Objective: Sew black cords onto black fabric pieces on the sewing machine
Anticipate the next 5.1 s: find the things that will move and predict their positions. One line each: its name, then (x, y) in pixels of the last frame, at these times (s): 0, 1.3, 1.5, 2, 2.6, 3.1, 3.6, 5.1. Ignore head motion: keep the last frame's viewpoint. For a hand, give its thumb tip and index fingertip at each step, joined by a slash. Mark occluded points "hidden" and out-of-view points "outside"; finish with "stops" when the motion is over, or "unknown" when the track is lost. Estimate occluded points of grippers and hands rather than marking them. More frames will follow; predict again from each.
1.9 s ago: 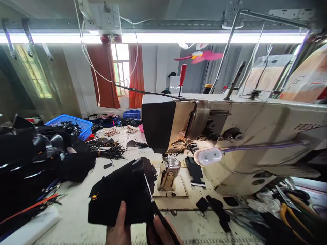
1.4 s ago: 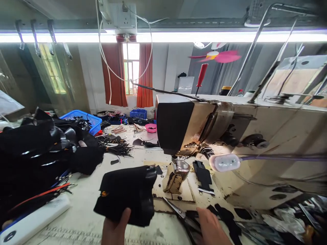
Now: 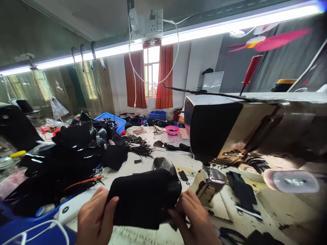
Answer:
black fabric piece with glossy panel: (146, 196) (118, 148) (135, 167) stops
black fabric piece with glossy panel: (169, 146) (169, 146) (169, 146) (172, 166) (182, 218) (189, 239) (201, 244) outside
left hand: (114, 197)/(113, 215) (107, 141)/(99, 150) (159, 142)/(157, 140) unknown

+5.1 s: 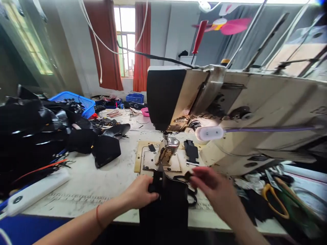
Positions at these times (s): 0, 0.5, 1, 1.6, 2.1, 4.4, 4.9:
black fabric piece with glossy panel: (165, 208) (167, 212) (166, 210) (167, 206) (171, 198) (178, 146) (179, 146)
short black strap: (188, 176) (162, 178) (163, 176) (164, 174) (164, 167) hidden hidden
left hand: (157, 197)/(159, 196) (160, 192)/(163, 189) (160, 187)/(161, 189) (159, 185)/(158, 187) (167, 178)/(158, 183) (170, 140)/(168, 143) (170, 138)/(170, 141)
right hand: (193, 178)/(192, 176) (169, 190)/(168, 190) (167, 190)/(169, 187) (168, 187)/(169, 183) (167, 181)/(170, 177) unknown

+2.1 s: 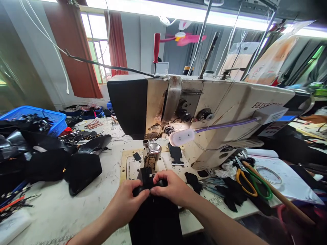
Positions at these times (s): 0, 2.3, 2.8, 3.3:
black fabric piece with glossy panel: (154, 214) (156, 158) (158, 158) (164, 163)
left hand: (149, 190)/(141, 199) (150, 146)/(148, 150) (149, 145)/(150, 148) (148, 146)/(148, 153)

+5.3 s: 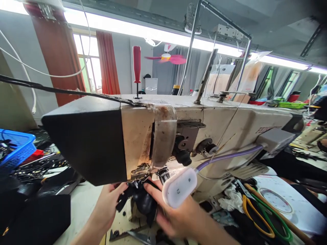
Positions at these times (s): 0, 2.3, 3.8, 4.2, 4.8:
black fabric piece with glossy panel: (141, 199) (108, 217) outside outside outside
black-handled scissors: (137, 238) (137, 238) outside outside outside
short black strap: (123, 201) hidden outside stops
right hand: (153, 210)/(144, 185) (154, 198)/(144, 189) outside outside outside

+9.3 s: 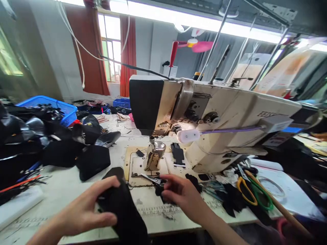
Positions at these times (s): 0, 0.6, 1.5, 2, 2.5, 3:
black fabric piece with glossy panel: (123, 208) (129, 205) (137, 204) (138, 202) stops
short black strap: (165, 193) (125, 178) (131, 171) (134, 168) (136, 168) (137, 168)
left hand: (114, 213)/(115, 186) (131, 201)/(132, 188) unknown
right hand: (162, 192)/(159, 182) (131, 190)/(138, 185) (137, 175)/(134, 177) (138, 178)/(137, 167) (139, 180)/(139, 175) (140, 181)/(142, 176)

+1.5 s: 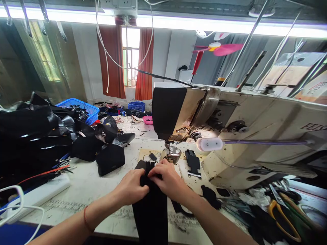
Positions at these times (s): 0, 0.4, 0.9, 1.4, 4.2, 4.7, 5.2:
black fabric piece with glossy panel: (151, 208) (152, 206) (151, 206) (152, 205) (177, 163) (181, 161) (183, 162)
right hand: (151, 178)/(149, 180) (153, 181)/(152, 170) (153, 183)/(153, 178) (155, 184)/(156, 180) unknown

